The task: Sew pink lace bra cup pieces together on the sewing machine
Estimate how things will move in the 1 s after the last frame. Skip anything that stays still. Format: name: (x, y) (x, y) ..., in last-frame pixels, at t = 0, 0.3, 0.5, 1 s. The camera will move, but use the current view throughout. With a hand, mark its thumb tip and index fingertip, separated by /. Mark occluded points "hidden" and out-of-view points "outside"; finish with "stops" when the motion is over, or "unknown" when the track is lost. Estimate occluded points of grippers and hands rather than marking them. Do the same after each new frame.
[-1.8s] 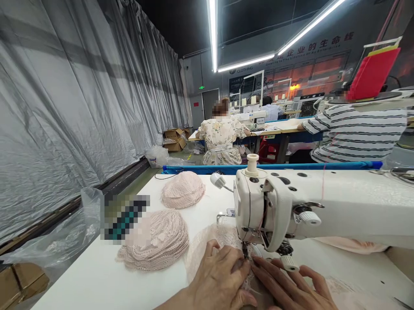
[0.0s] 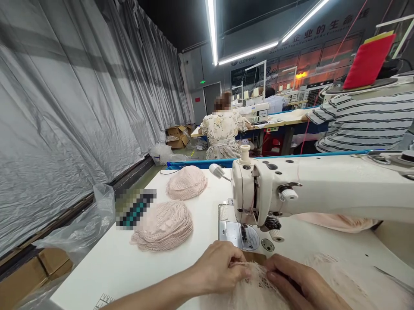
pink lace bra cup piece: (249, 291) (234, 288) (237, 276) (246, 264)
left hand: (248, 272)/(244, 279) (244, 264)/(242, 257) (237, 245)/(233, 242) (245, 252)/(237, 239)

